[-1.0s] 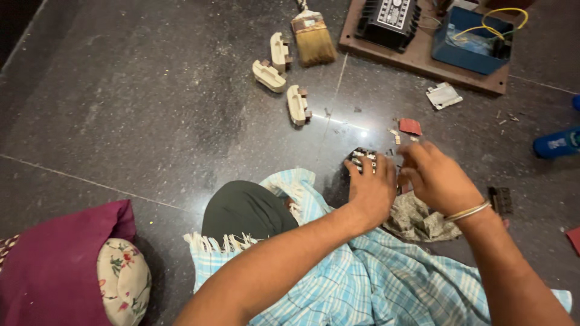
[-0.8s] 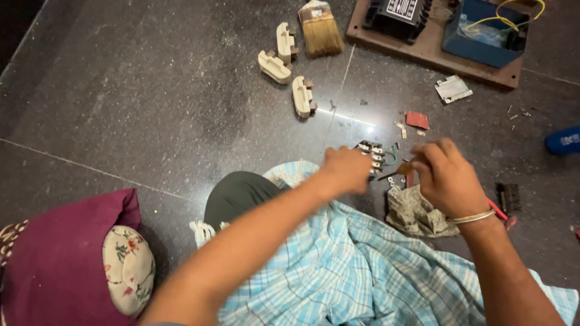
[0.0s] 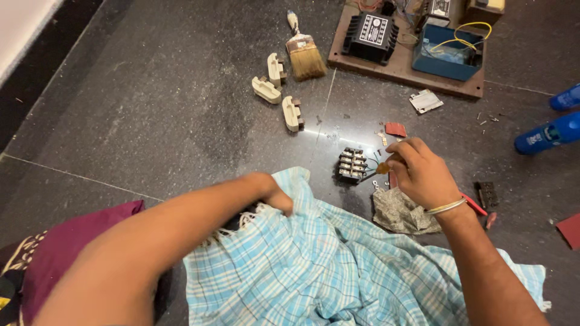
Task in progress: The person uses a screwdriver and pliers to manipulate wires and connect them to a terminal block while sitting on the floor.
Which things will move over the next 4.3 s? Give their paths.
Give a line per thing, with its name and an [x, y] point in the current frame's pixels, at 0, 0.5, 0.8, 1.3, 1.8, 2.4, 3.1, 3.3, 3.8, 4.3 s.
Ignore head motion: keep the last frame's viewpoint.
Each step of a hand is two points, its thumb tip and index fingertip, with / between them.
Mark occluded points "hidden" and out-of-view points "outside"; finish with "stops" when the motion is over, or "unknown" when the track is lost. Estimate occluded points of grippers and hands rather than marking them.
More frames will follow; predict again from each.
screwdriver with amber handle: [383, 168] [375, 159] [371, 157] [368, 152] [364, 150] [366, 155] [365, 151] [362, 144] [359, 152] [369, 153]
black and white terminal block: [352, 164] [348, 161] [343, 157] stops
left hand: [285, 217]/[278, 219] [342, 175]/[342, 165] [343, 184]/[348, 145] [345, 179]/[348, 146] [341, 181]/[348, 145] [343, 179]/[350, 144] stops
right hand: [393, 162]/[391, 150] [387, 158]/[387, 141] [383, 160]/[379, 141] [382, 156]/[376, 137] [365, 142]/[390, 136] [365, 144]/[387, 143] [359, 134]/[369, 131] [361, 136]/[368, 118] [353, 143]/[361, 142] [372, 140]/[398, 143]

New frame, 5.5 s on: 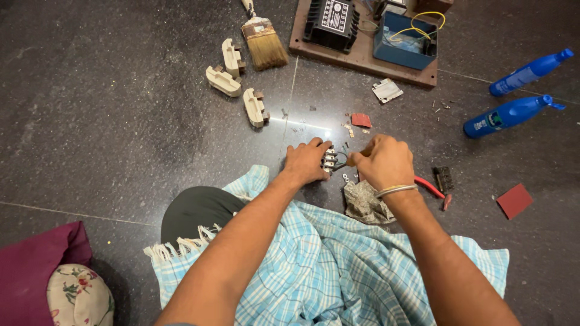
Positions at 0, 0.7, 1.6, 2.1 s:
screwdriver with amber handle: [350, 162] [364, 168] [347, 170] [358, 170]
right hand: [349, 159]/[367, 159] [365, 164]/[386, 159] [347, 172]/[351, 175] [358, 176]/[359, 169]

